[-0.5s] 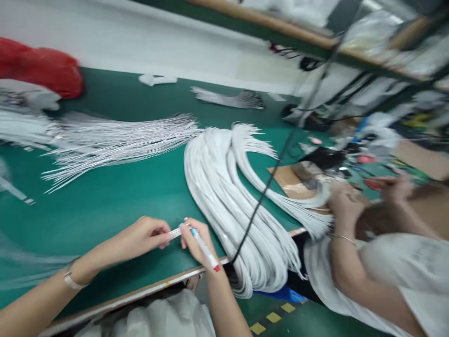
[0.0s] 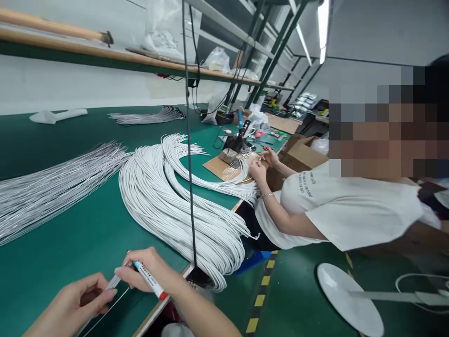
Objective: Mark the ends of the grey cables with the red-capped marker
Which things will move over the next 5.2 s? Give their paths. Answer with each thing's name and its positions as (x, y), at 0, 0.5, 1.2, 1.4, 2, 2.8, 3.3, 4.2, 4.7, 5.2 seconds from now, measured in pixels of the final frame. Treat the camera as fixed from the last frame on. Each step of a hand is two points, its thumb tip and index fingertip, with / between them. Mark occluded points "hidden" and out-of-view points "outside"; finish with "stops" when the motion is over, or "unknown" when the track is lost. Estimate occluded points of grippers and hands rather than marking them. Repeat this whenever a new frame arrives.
red-capped white marker: (149, 280) (155, 281) (161, 274) (152, 291) (158, 283) (159, 281) (156, 280) (156, 302) (160, 289) (161, 286)
bunch of thin grey cables: (109, 288) (84, 332) outside outside outside outside outside outside outside outside
left hand: (118, 297)/(103, 306) (122, 288)/(106, 303) (117, 281)/(114, 295) (117, 284)/(118, 291) (119, 291)/(119, 312) (120, 284)/(125, 292) (120, 292)/(117, 311) (118, 279)/(118, 298) (122, 298)/(116, 321) (118, 290)/(124, 295)
right hand: (113, 277)/(127, 280) (118, 277)/(133, 281) (130, 264)/(133, 274) (120, 281)/(126, 285) (122, 276)/(136, 290) (124, 274)/(138, 290) (121, 274)/(130, 290) (134, 271)/(121, 268) (125, 281)/(133, 299) (125, 277)/(142, 289)

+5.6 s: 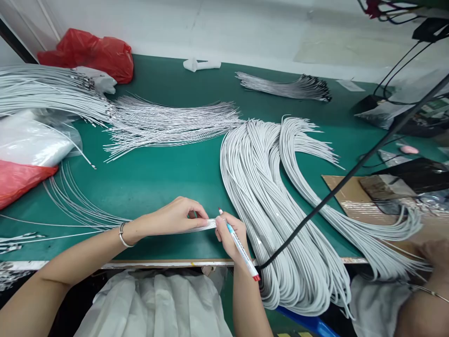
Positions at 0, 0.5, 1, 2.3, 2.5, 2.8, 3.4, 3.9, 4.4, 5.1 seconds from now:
red-capped white marker: (241, 248) (243, 249) (244, 250) (239, 247) (236, 249) (235, 241) (235, 235) (242, 243) (235, 261) (248, 270)
bunch of thin grey cables: (111, 222) (111, 222) (110, 222) (133, 229) (131, 234) (167, 224) (180, 223) (174, 229) (159, 229) (128, 231)
few thin grey cable strands: hidden hidden hidden (112, 169) (113, 160) (151, 175) (152, 186) stops
left hand: (212, 224)/(207, 228) (210, 222)/(205, 230) (211, 224)/(210, 231) (200, 145)/(196, 153) (207, 132)/(200, 141) (208, 166)/(205, 163) (218, 219)/(206, 222) (217, 226)/(200, 233) (222, 219)/(208, 228) (221, 228)/(214, 237)
right hand: (216, 216)/(220, 235) (218, 218)/(221, 235) (217, 219)/(221, 237) (218, 217)/(221, 237) (213, 217)/(216, 237) (215, 211)/(218, 229) (216, 207)/(219, 221) (220, 215)/(224, 229) (223, 223)/(220, 204) (231, 232)/(232, 211)

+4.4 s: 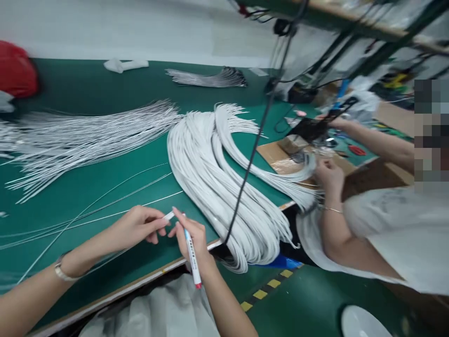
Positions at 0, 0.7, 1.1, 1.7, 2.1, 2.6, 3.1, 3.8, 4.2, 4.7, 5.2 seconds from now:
red-capped white marker: (192, 256) (206, 259) (196, 263) (193, 266) (198, 260) (208, 251) (204, 250) (205, 251) (211, 249) (186, 265) (163, 267)
bunch of thin grey cables: (98, 265) (56, 287) (67, 281) (85, 278) (86, 277) (86, 279) (89, 277) (88, 278) (88, 279) (32, 277) outside
left hand: (171, 223)/(163, 237) (174, 230)/(172, 242) (176, 230)/(173, 242) (180, 227)/(175, 242) (176, 233)/(172, 244) (176, 236)/(169, 248) (177, 236)/(169, 249) (177, 235)/(169, 249) (177, 236)/(169, 249) (171, 221)/(170, 238) (168, 219)/(173, 221)
right hand: (176, 225)/(167, 208) (187, 229)/(182, 209) (184, 233)/(177, 216) (182, 236)/(180, 214) (185, 237)/(189, 213) (186, 231)/(186, 241) (182, 231)/(181, 239) (184, 232)/(184, 245) (190, 229)/(188, 239) (161, 237)/(159, 247) (138, 234)/(137, 245)

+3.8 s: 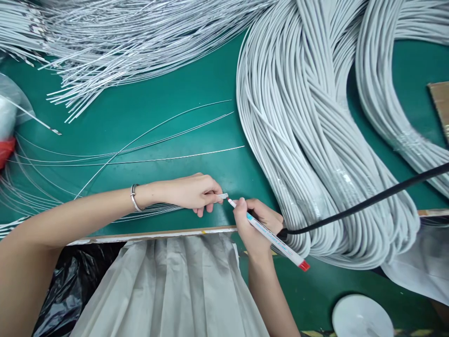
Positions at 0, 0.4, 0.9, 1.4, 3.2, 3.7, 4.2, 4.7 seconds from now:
red-capped white marker: (269, 235) (280, 236) (246, 251) (221, 253) (231, 216) (229, 201) (233, 208) (236, 216)
bunch of thin grey cables: (130, 217) (130, 218) (59, 224) outside hidden hidden (83, 29) hidden
few thin grey cable strands: (130, 152) (130, 152) (130, 152) (130, 152) (130, 152) (130, 152) (130, 152) (97, 160)
left hand: (229, 200)/(215, 211) (229, 201)/(214, 211) (261, 206)/(242, 223) (270, 211)/(268, 209) unknown
right hand: (240, 199)/(236, 213) (249, 199)/(241, 208) (214, 204)/(208, 212) (188, 201)/(183, 209) (210, 182)/(207, 182) (213, 178)/(206, 182) unknown

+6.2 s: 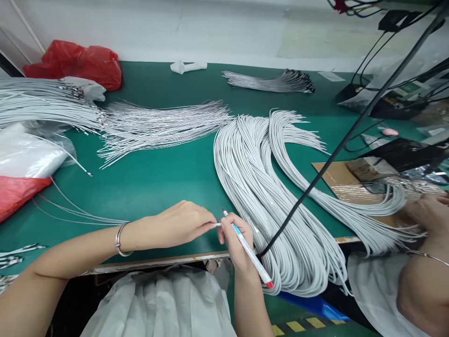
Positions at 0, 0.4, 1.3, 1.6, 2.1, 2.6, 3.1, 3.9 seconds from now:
red-capped white marker: (248, 251) (238, 268) (232, 269) (241, 266) (249, 254) (243, 253) stops
few thin grey cable strands: (105, 221) (113, 218) (128, 220) (129, 219) (133, 220) (131, 217) (129, 218) (127, 219)
left hand: (215, 226)/(215, 233) (219, 221)/(216, 233) (222, 224)/(217, 234) (219, 223)/(214, 233) (210, 229)/(207, 235) (208, 229)/(207, 236) stops
right hand: (222, 218)/(222, 234) (225, 231)/(225, 211) (221, 232)/(224, 210) (230, 232)/(229, 211) (224, 228)/(223, 237) (223, 228)/(220, 238) stops

